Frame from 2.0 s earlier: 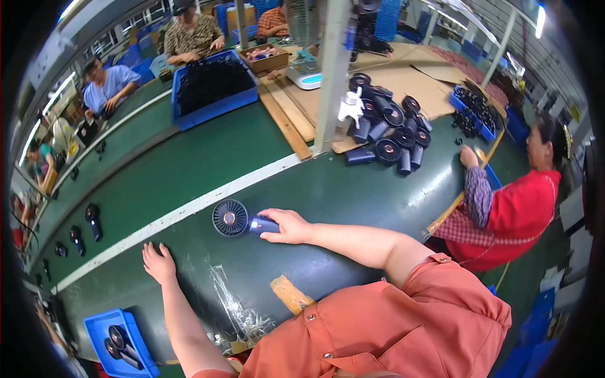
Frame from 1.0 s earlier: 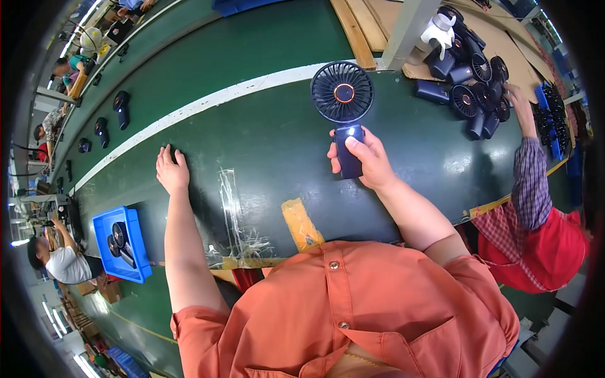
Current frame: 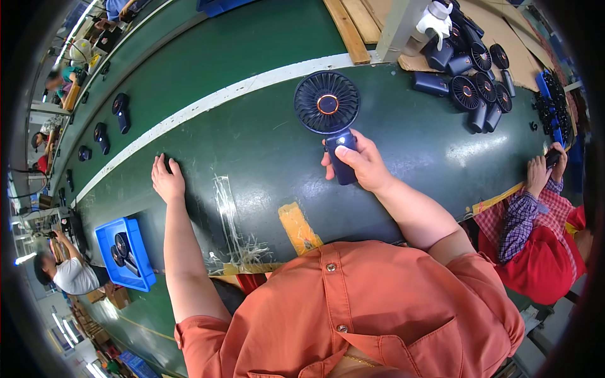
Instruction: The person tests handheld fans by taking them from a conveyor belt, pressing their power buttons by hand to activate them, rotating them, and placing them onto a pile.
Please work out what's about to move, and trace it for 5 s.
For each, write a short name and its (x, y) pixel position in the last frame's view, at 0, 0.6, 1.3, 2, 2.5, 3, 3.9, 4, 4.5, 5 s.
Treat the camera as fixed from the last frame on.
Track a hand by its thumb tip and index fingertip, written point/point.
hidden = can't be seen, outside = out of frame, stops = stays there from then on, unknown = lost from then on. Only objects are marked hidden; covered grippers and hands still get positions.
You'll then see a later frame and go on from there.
dark blue handheld fan: (333, 124) (335, 120) (339, 117) (326, 121) (344, 121) (348, 119) (410, 75) (448, 73) (503, 103) hidden
right hand: (338, 149)/(329, 142) (340, 143)/(332, 140) (341, 140)/(334, 137) (325, 169)/(332, 124) (322, 172)/(337, 127) (322, 170)/(337, 124) (390, 116)/(398, 82) (425, 102)/(435, 78) (489, 87)/(496, 81) (315, 113)/(311, 107)

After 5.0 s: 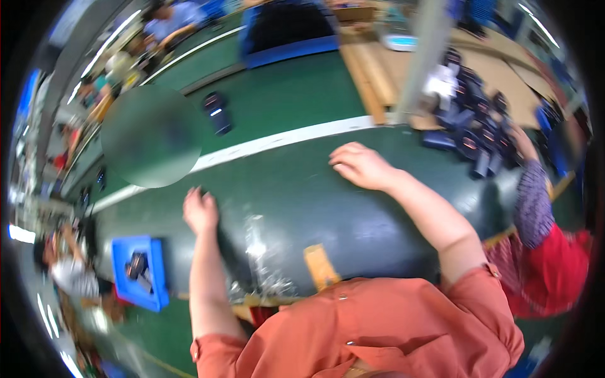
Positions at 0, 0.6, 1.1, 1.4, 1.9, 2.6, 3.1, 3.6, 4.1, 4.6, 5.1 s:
dark blue handheld fan: (216, 111) (216, 111) (221, 102) (215, 100) (323, 155) (344, 170) (337, 162) (340, 159) (338, 162) (345, 157) (348, 160)
dark blue handheld fan: (176, 141) (176, 141) (176, 141) (189, 113) (278, 156) (281, 184) (292, 177) stops
left hand: (207, 196)/(199, 189) (208, 192)/(198, 188) (250, 118)/(226, 119) (220, 129)/(203, 129) (260, 203)/(249, 193) (305, 194)/(293, 187) (304, 201)/(305, 193) (304, 200)/(306, 193) (306, 199)/(305, 189) (304, 198)/(306, 190) (301, 198)/(303, 192)
right hand: (341, 167)/(338, 162) (315, 170)/(312, 151) (324, 165)/(314, 155) (324, 163)/(316, 152) (296, 196)/(292, 184) (343, 184)/(339, 178) (348, 189)/(340, 185) (349, 187)/(341, 183) stops

